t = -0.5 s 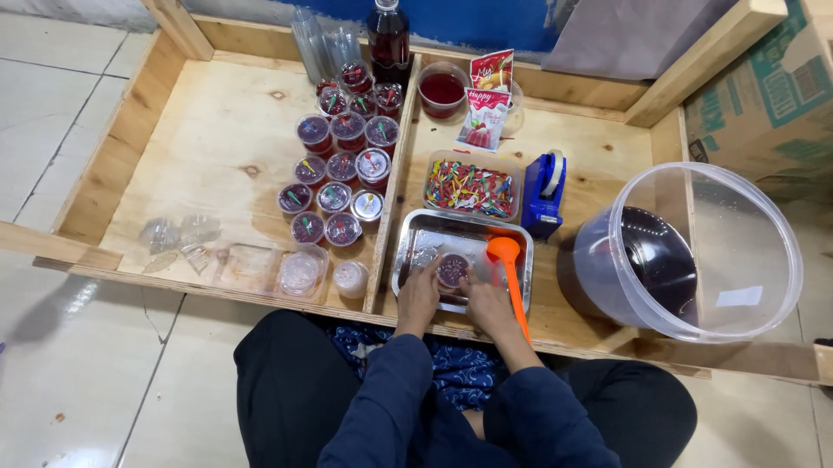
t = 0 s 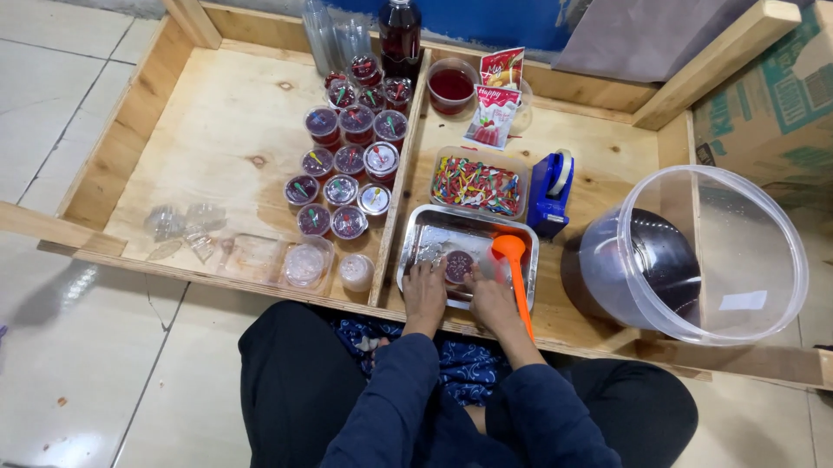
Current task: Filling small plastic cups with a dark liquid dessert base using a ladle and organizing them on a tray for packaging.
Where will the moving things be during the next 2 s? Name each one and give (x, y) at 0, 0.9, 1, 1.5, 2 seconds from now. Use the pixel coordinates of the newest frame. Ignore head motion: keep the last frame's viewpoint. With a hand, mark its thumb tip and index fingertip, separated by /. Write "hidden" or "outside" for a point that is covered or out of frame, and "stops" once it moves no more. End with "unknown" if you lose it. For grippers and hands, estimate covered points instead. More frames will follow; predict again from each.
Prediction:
clear round plastic lid: (492, 269) (458, 266) stops
left hand: (442, 276)/(444, 262) (457, 286)/(446, 258) stops
right hand: (478, 296)/(463, 279) (463, 286)/(462, 254) (466, 284)/(465, 254) (463, 285)/(463, 248) (491, 220)/(489, 218)

